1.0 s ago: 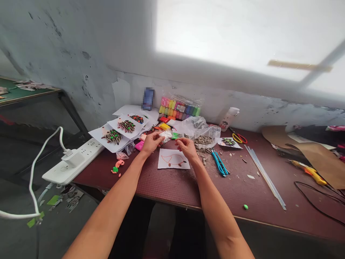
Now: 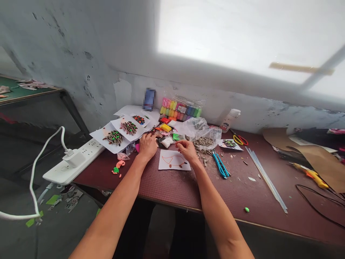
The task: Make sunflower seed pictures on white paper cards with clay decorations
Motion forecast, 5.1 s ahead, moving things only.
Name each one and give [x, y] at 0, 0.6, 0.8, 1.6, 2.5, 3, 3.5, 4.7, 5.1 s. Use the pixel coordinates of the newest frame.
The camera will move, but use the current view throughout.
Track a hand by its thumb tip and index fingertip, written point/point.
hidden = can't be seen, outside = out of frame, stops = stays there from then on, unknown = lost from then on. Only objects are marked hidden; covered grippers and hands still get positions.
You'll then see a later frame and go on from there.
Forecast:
peach clay packet: [158, 135] [162, 135] [164, 139] [162, 142] [162, 141] [168, 142] [169, 145] [168, 145] [166, 144]
left hand: [154, 140]/[158, 136] [165, 135]/[162, 131] [169, 138]/[165, 135] [166, 144]/[163, 140] [167, 144]/[163, 140] [171, 145]/[172, 141] [171, 146]/[170, 141] [172, 142]/[170, 143] [171, 141]/[168, 143]
right hand: [177, 144]/[174, 145] [174, 146]/[170, 147] [176, 147]/[169, 144] [183, 146]/[179, 145] [185, 145]/[181, 145] [174, 142]/[175, 147] [173, 145]/[174, 147] [172, 147]/[174, 148] [170, 146]/[171, 145]

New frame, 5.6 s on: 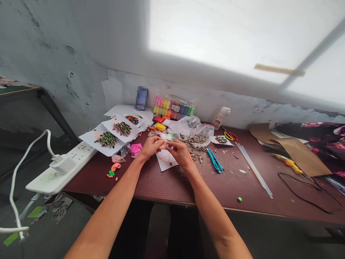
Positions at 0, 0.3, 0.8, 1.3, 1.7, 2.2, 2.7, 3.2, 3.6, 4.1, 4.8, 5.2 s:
peach clay packet: [162, 145] [163, 146] [163, 147] [163, 147] [156, 147] [154, 154] [151, 157] [150, 155] [151, 151] [152, 155] stops
small piece of peach clay: hidden hidden hidden [167, 149] [172, 142] [171, 144] [171, 145] [171, 145] [170, 146] [168, 150] [166, 152] [166, 152]
left hand: [167, 141]/[164, 144] [169, 142]/[165, 145] [169, 146]/[165, 145] [167, 148]/[161, 145] [162, 136]/[161, 141] [156, 148]/[159, 149] [158, 148]/[156, 150] [153, 149]/[154, 150] [156, 144]/[157, 144] [156, 146]/[159, 147] stops
right hand: [165, 147]/[164, 145] [166, 147]/[165, 148] [167, 145]/[166, 146] [166, 148]/[167, 150] [172, 140]/[173, 142] [171, 145]/[169, 146] [171, 146]/[169, 147] [170, 146]/[169, 145] [171, 148]/[167, 146] [170, 151]/[166, 149] [166, 152]/[164, 152] [167, 152]/[163, 151]

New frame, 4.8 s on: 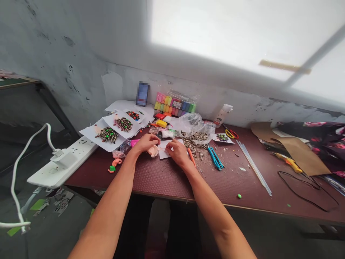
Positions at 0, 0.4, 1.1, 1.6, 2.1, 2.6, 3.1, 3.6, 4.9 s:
peach clay packet: [153, 150] [153, 151] [153, 151] [152, 151] [150, 145] [154, 131] stops
left hand: [157, 142]/[159, 144] [157, 143]/[159, 144] [156, 143]/[159, 144] [156, 143]/[159, 144] [152, 130]/[152, 135] [159, 139]/[162, 138] [157, 140]/[162, 141] [164, 148]/[164, 144] [166, 154]/[166, 146]
right hand: [166, 148]/[165, 149] [168, 149]/[164, 148] [166, 151]/[163, 153] [174, 147]/[166, 145] [171, 146]/[170, 148] [174, 148]/[166, 147] [176, 147]/[168, 148] [176, 151]/[166, 150] [174, 152]/[165, 149]

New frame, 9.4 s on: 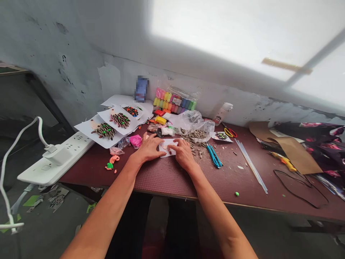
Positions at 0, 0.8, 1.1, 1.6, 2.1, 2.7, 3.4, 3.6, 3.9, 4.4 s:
right hand: [174, 148]/[166, 147] [172, 147]/[165, 143] [171, 149]/[164, 147] [170, 149]/[163, 146] [169, 150]/[161, 148] [168, 149]/[159, 146] [168, 150]/[160, 148] [166, 149]/[159, 148] [165, 149]/[158, 146] [168, 149]/[160, 147]

